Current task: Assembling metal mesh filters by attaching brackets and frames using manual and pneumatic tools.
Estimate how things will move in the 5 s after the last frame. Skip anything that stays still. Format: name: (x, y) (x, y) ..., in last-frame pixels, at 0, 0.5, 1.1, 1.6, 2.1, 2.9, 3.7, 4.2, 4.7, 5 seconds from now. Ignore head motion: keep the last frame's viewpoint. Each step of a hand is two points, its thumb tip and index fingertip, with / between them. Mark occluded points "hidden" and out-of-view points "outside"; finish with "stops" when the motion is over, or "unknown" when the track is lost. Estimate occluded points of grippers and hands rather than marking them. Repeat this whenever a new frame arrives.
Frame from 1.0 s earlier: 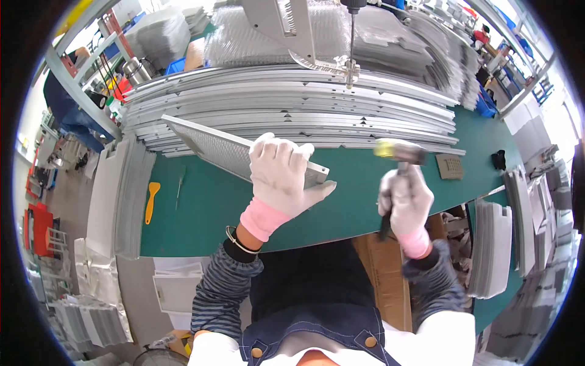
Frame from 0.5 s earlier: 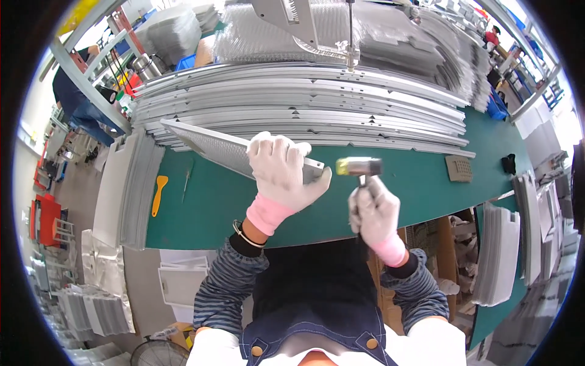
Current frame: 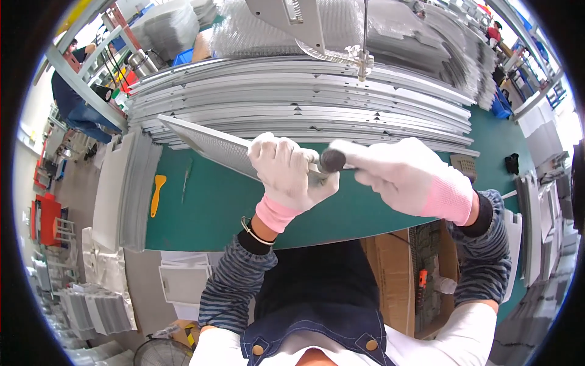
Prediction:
aluminum-framed mesh filter: (231, 153) (238, 153) (236, 149) (240, 150) (245, 144) (279, 137) (277, 231) (286, 216) (315, 239) (320, 243)
small mallet with yellow tip: (352, 161) (424, 185) (409, 184) stops
orange power screwdriver with gray screw feeder: (315, 18) (315, 18) outside (305, 22) (377, 44) (526, 78) hidden hidden (402, 90) (296, 107)
left hand: (327, 165)/(308, 161) (331, 173)/(315, 162) (332, 164)/(321, 140) (332, 168)/(333, 143) (338, 171)/(325, 159) (346, 182)/(331, 172) (231, 252)/(223, 241) (262, 162)/(250, 154) (296, 232)/(289, 226) (303, 233)/(293, 227)
right hand: (364, 174)/(338, 150) (424, 157)/(424, 149) unknown

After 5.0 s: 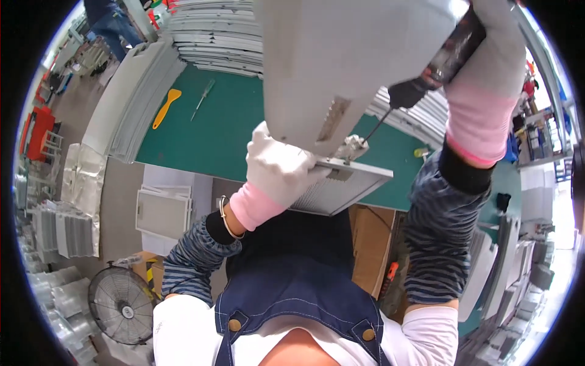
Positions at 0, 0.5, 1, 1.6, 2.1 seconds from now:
aluminum-framed mesh filter: (331, 186) (334, 185) (328, 191) (324, 197) (329, 193)
orange power screwdriver with gray screw feeder: (375, 46) (389, 29) (390, 23) (429, 78) (415, 100)
left hand: (319, 169)/(314, 159) (335, 160)/(333, 145) (335, 167)/(323, 153) (331, 163)/(327, 158) (332, 165)/(321, 156)
right hand: outside outside outside (419, 26)/outside outside

